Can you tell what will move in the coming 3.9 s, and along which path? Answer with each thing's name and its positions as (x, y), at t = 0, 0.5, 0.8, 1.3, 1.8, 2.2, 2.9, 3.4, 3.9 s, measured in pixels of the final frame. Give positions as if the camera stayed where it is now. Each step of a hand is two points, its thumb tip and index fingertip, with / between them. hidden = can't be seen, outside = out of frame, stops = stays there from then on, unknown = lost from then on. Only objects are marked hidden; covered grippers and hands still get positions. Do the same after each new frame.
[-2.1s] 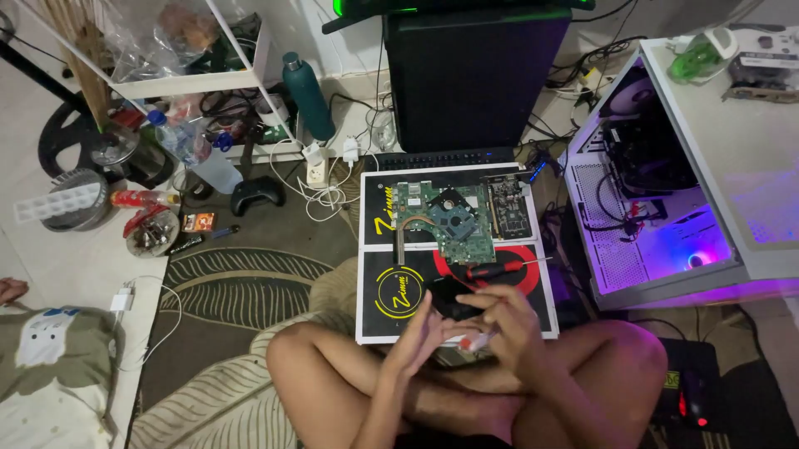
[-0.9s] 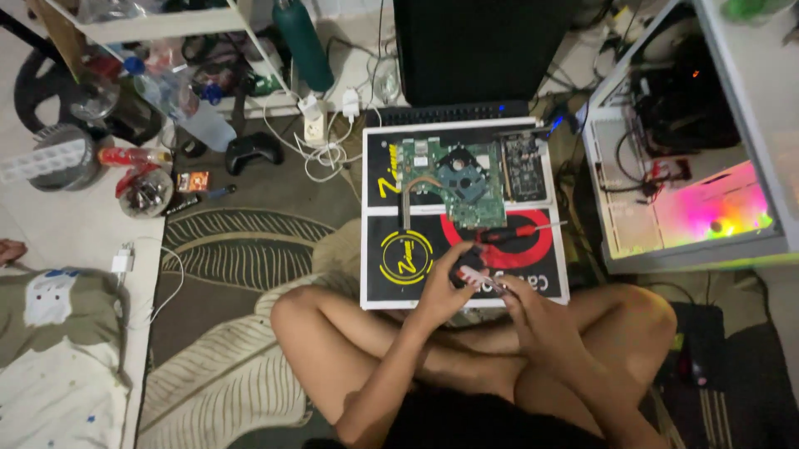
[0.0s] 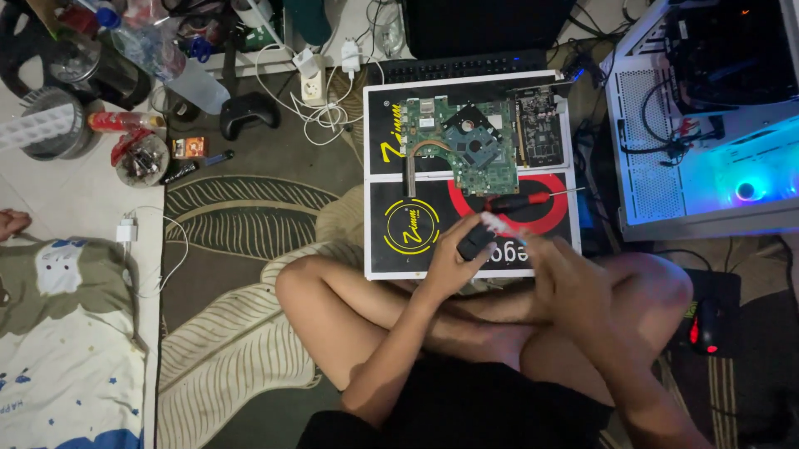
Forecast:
red and white toothbrush: (516, 234) (515, 234) (514, 232) (516, 215) (528, 217) (514, 226) (538, 209) (516, 232) (505, 242)
right hand: (527, 261)/(530, 256) (528, 255)/(535, 253) (536, 281)/(515, 230) (541, 243)/(525, 211) (545, 235)/(545, 224) (535, 235)/(526, 223) (533, 209)/(557, 207) (506, 226)/(532, 236) (497, 242)/(525, 242)

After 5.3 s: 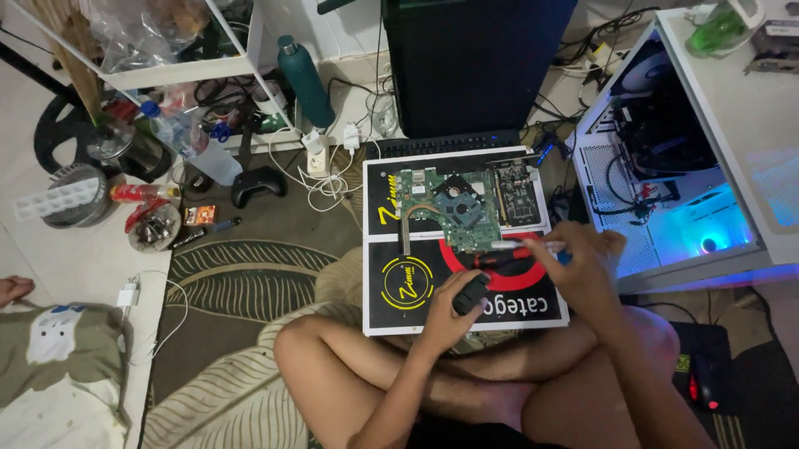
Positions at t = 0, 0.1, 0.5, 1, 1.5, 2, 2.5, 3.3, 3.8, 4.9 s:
black finned heatsink: (469, 294) (469, 292) (467, 290) (459, 285) (457, 275) (446, 274) (448, 277) (444, 283) (448, 274) (460, 281)
red and white toothbrush: (534, 247) (522, 252) (505, 270) (505, 269) (504, 269) (502, 269) (502, 268) (502, 269) (505, 272) (504, 282)
left hand: (485, 305)/(486, 275) (482, 301)/(483, 272) (485, 295)/(457, 286) (487, 295)/(461, 288) (461, 279)/(447, 253) (461, 274)/(437, 250) (450, 269)/(442, 256) (436, 266)/(446, 256) (432, 257)/(449, 250) (441, 270)/(448, 261)
right hand: (522, 243)/(545, 246) (511, 250)/(535, 257) (498, 267)/(513, 268) (498, 267)/(510, 270) (496, 269)/(509, 271) (497, 266)/(508, 270) (495, 267)/(509, 270) (496, 266)/(507, 270) (507, 267)/(518, 273) (488, 274)/(510, 278)

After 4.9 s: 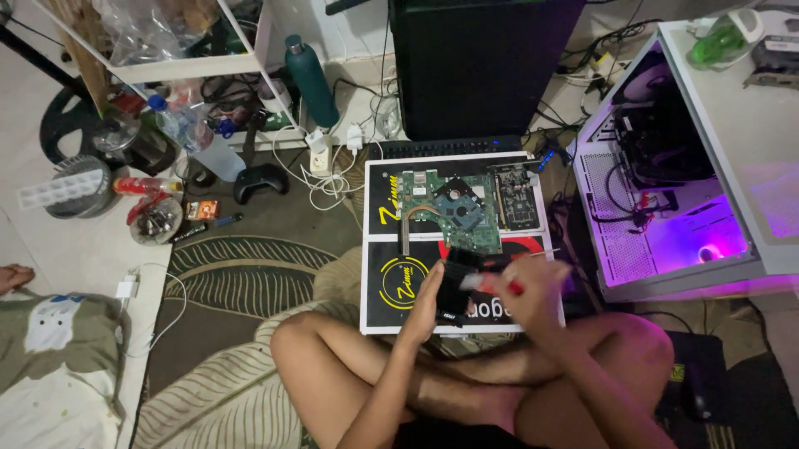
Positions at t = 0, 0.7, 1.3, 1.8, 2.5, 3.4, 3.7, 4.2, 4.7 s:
red and white toothbrush: (499, 286) (479, 300) (478, 299) (485, 285) (482, 294) (477, 295) (477, 290) (495, 272) (479, 303)
left hand: (437, 273)/(444, 264) (445, 268)/(451, 258) (426, 257)/(453, 250) (428, 266)/(467, 266) (428, 263)/(457, 256) (422, 266)/(461, 253) (419, 271)/(453, 260) (455, 277)/(458, 260) (444, 274)/(452, 257)
right hand: (483, 277)/(505, 283) (460, 302)/(486, 297) (459, 299)/(487, 298) (466, 282)/(498, 281) (459, 293)/(491, 292) (456, 298)/(488, 293) (459, 289)/(488, 285) (494, 276)/(492, 275) (486, 309)/(484, 306)

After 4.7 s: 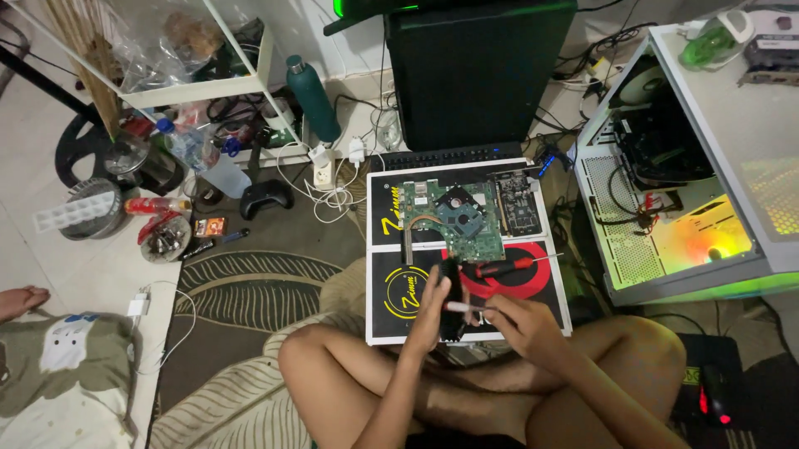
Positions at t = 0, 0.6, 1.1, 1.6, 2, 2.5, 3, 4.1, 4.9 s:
red and white toothbrush: (483, 311) (495, 304) (477, 327) (492, 293) (479, 326) (491, 293) (498, 284) (479, 320) (491, 289)
right hand: (490, 317)/(488, 313) (489, 301)/(513, 305) (460, 330)/(487, 321) (487, 288)/(504, 296) (465, 328)/(487, 319) (482, 294)/(504, 298) (482, 283)/(506, 284) (465, 321)/(488, 313) (485, 283)/(506, 295)

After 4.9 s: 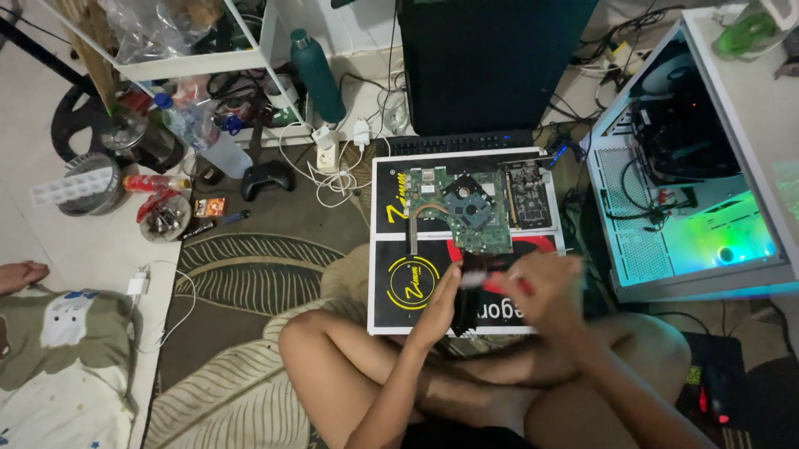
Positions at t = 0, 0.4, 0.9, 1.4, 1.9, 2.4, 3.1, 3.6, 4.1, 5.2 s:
red and white toothbrush: (501, 282) (481, 324) (483, 319) (504, 281) (483, 317) (502, 272) (477, 325) (518, 267) (483, 318) (494, 299)
left hand: (456, 274)/(462, 263) (456, 266)/(469, 258) (454, 265)/(470, 258) (442, 265)/(469, 262) (454, 265)/(469, 258) stops
right hand: (495, 275)/(516, 288) (465, 325)/(492, 317) (470, 320)/(496, 312) (491, 283)/(518, 280) (465, 324)/(491, 317) (493, 269)/(512, 274) (460, 324)/(484, 317) (509, 263)/(528, 270) (466, 319)/(492, 315) (487, 300)/(502, 291)

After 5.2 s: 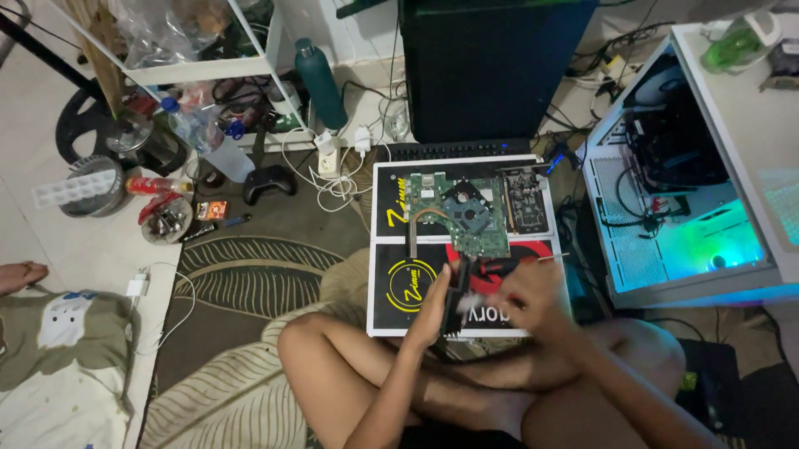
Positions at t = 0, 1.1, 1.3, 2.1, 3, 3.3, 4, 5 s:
red and white toothbrush: (492, 303) (489, 307) (480, 323) (507, 277) (503, 285) (506, 280) (496, 294) (481, 331)
right hand: (485, 304)/(499, 295) (487, 314)/(495, 306) (464, 325)/(488, 315) (499, 275)/(521, 278) (493, 287)/(516, 285) (498, 280)/(518, 282) (490, 290)/(505, 296) (470, 330)/(492, 322)

